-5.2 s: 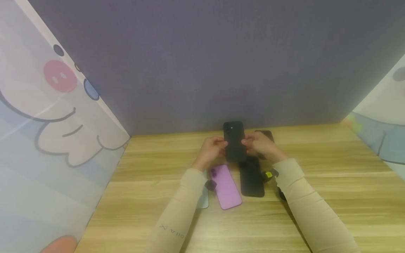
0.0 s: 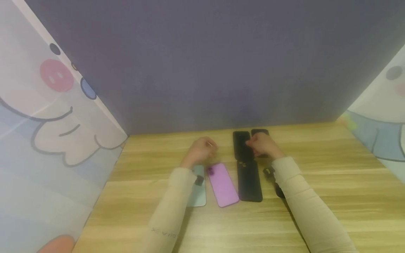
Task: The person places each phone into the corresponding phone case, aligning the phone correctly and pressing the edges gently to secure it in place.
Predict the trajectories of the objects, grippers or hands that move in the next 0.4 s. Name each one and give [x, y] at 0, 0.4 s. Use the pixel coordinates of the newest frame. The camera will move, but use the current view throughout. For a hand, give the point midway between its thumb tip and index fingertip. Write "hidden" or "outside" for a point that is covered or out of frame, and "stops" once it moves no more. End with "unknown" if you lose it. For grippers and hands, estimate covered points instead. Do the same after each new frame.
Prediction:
left hand: [217, 149] [208, 167]
right hand: [251, 145] [250, 156]

